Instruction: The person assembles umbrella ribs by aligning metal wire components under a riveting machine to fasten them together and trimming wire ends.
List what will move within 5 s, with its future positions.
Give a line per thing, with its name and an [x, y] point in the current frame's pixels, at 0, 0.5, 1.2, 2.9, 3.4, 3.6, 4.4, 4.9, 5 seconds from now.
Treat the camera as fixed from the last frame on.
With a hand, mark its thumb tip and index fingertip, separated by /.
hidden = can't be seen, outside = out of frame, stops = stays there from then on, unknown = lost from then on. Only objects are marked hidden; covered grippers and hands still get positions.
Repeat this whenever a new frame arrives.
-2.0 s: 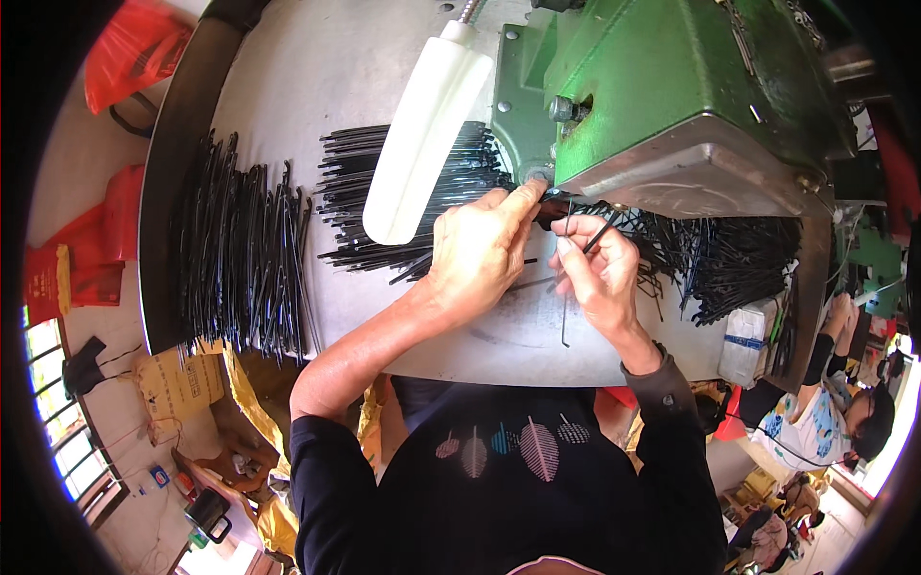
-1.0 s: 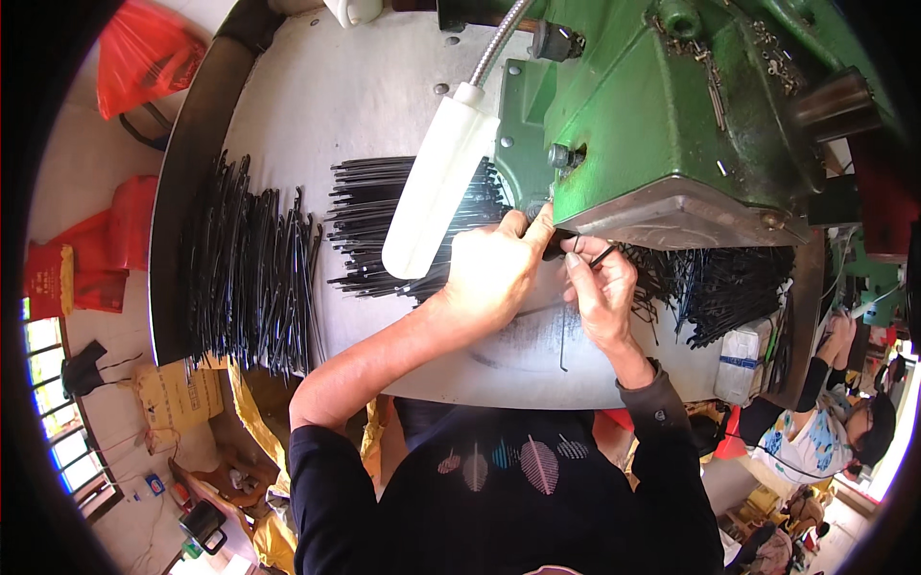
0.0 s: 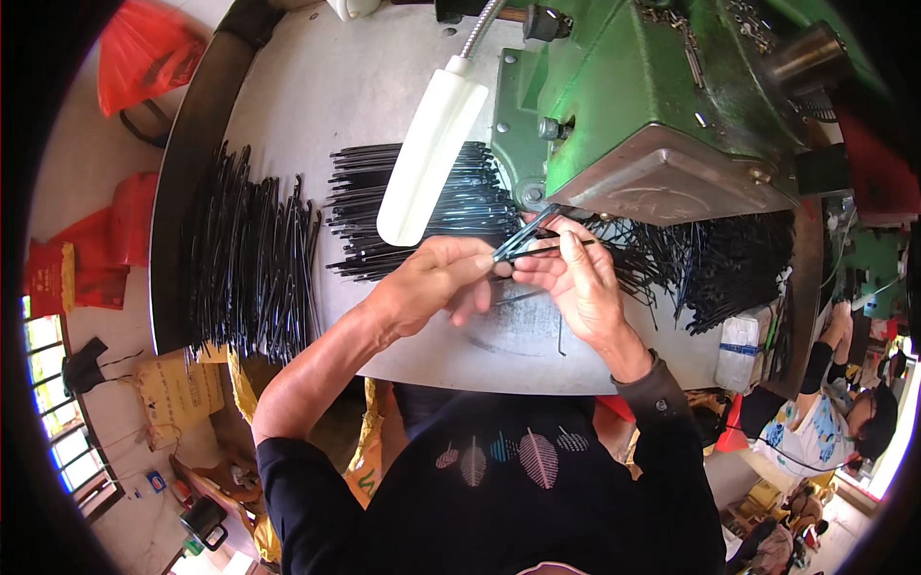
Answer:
black folding umbrella rib assembly: [515, 241] [498, 247] [541, 196] [570, 324] [530, 328] [505, 332] [507, 293] [501, 299] [499, 303]
thin black umbrella rib: hidden hidden hidden hidden hidden [646, 289] [586, 323] [584, 314] [585, 316]
left hand: [492, 257]/[496, 281] [429, 246]/[435, 239] [506, 176]/[524, 178] [530, 274]/[535, 277] [491, 279]/[496, 281] [486, 287]/[492, 289] [549, 235]/[546, 237] [549, 229]/[550, 206] [550, 229]/[554, 209]
right hand: [570, 232]/[545, 227] [589, 225]/[560, 216] [642, 213]/[627, 197] [649, 264]/[651, 259] [650, 264]/[654, 262] [644, 268]/[648, 256] [565, 242]/[562, 245] [565, 224]/[561, 221] [567, 223]/[561, 221]

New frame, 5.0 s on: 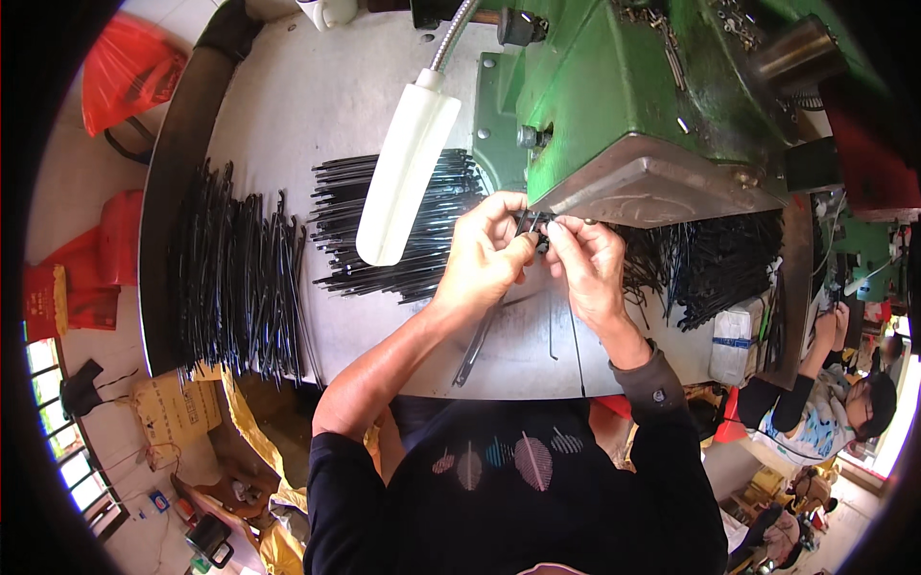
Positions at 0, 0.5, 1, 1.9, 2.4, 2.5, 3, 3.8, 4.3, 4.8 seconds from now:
black folding umbrella rib assembly: [486, 312] [500, 301] [502, 302] [521, 294] [526, 290] [525, 292] [508, 296] hidden hidden hidden
black folding umbrella rib assembly: hidden hidden hidden hidden hidden hidden hidden hidden [457, 210] [477, 208]
thin black umbrella rib: [574, 321] [574, 309] [568, 306] [539, 322] [545, 321] [547, 324] [514, 336] hidden hidden hidden
thin hooked metal wire: [550, 329] [550, 329] [550, 329] [550, 329] [550, 329] [550, 329] [550, 329] [586, 302] [538, 283] [532, 264]
short black stick tool: hidden hidden hidden hidden hidden hidden [541, 291] [564, 300] [577, 304] [569, 274]
left hand: [534, 235]/[537, 216] [547, 227]/[552, 207] [549, 226]/[552, 208] [557, 230]/[550, 200] [553, 214]/[545, 199] [556, 213]/[546, 201] [552, 209]/[542, 198] [453, 251]/[452, 239] [452, 218]/[452, 204] [471, 214]/[477, 197]
right hand: [552, 228]/[545, 226] [566, 217]/[555, 216] [563, 219]/[555, 217] [538, 282]/[529, 308] [547, 261]/[532, 289] [549, 258]/[532, 288] [576, 262]/[561, 273] [591, 304]/[586, 285] [545, 302]/[544, 296] [525, 276]/[522, 281]

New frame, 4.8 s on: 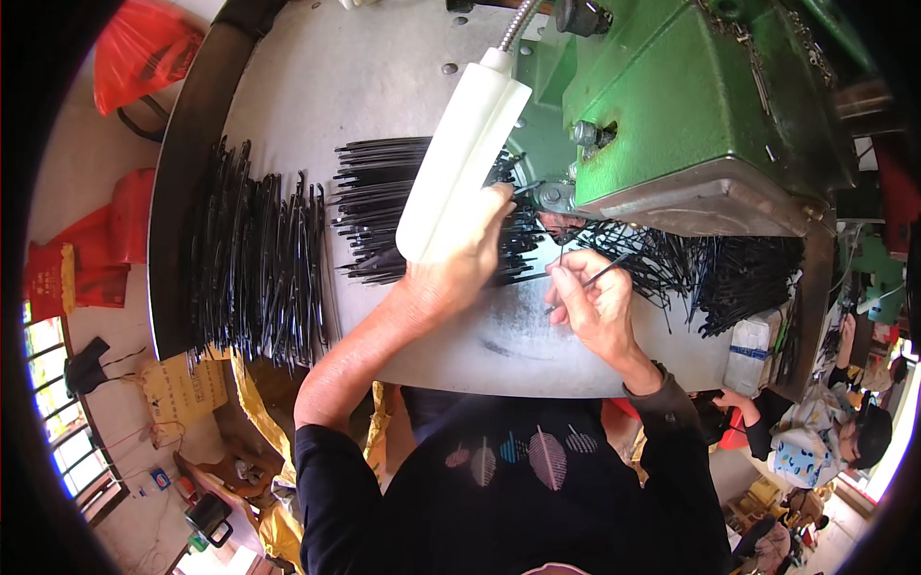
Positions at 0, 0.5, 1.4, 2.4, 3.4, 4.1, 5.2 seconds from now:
black folding umbrella rib assembly: [511, 201] [485, 258] [495, 262] [523, 243] [552, 187] [556, 188] [570, 209]
thin hooked metal wire: [561, 262] [576, 247] [586, 234] hidden hidden hidden hidden
short black stick tool: [599, 275] [611, 262] [619, 243] [572, 246] hidden hidden hidden
left hand: [504, 207]/[512, 190] [540, 234]/[551, 204] [549, 251]/[563, 209] [485, 263]/[486, 280] [521, 173]/[539, 183] [519, 167]/[528, 185] [520, 176]/[524, 170]
right hand: [554, 274]/[551, 278] [570, 257]/[564, 255] [583, 241]/[575, 246] [571, 235]/[546, 224] [657, 220]/[642, 213] [652, 227]/[637, 213] [633, 222]/[613, 214]

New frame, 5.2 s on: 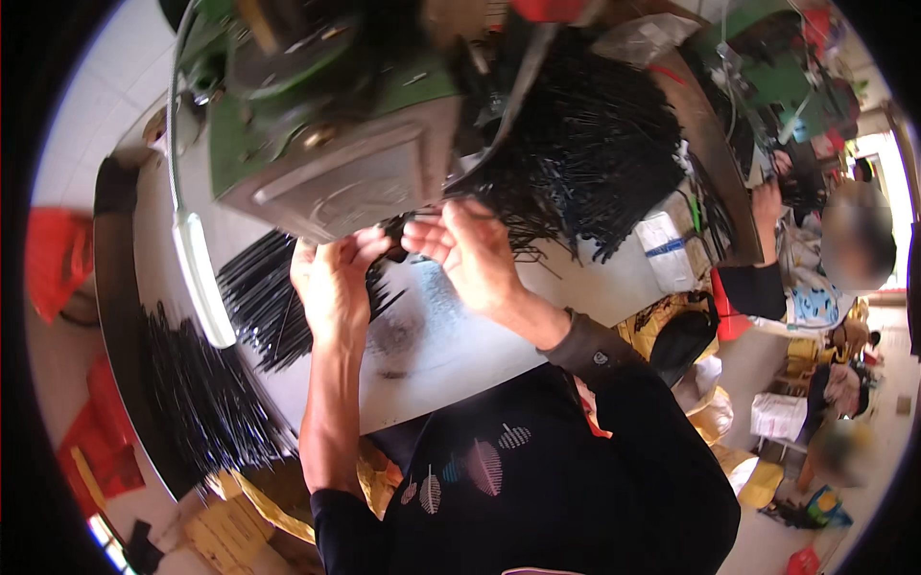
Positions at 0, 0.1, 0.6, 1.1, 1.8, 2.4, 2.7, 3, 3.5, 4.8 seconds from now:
black folding umbrella rib assembly: [391, 227] [421, 235] [450, 316] [413, 350] [400, 308] [390, 321] [391, 326] [399, 323] [392, 318] [407, 306]
thin black umbrella rib: hidden hidden hidden hidden [472, 309] [467, 292] [463, 298] [469, 293] [438, 252] [430, 318]
left hand: [337, 225]/[342, 217] [349, 243]/[354, 239] [378, 291]/[387, 286] [393, 315]/[401, 315] [385, 257]/[392, 260] [392, 243]/[383, 218] [396, 242]/[388, 219] [407, 239]/[403, 221] [402, 241]/[398, 219] [402, 229]/[389, 212]
right hand: [453, 205]/[434, 208] [476, 239]/[457, 237] [615, 185]/[613, 173] [496, 236]/[488, 225] [412, 253]/[411, 255] [411, 229]/[409, 233] [409, 231]/[406, 234] [419, 221]/[414, 227] [419, 224]/[426, 248] [411, 274]/[417, 304]

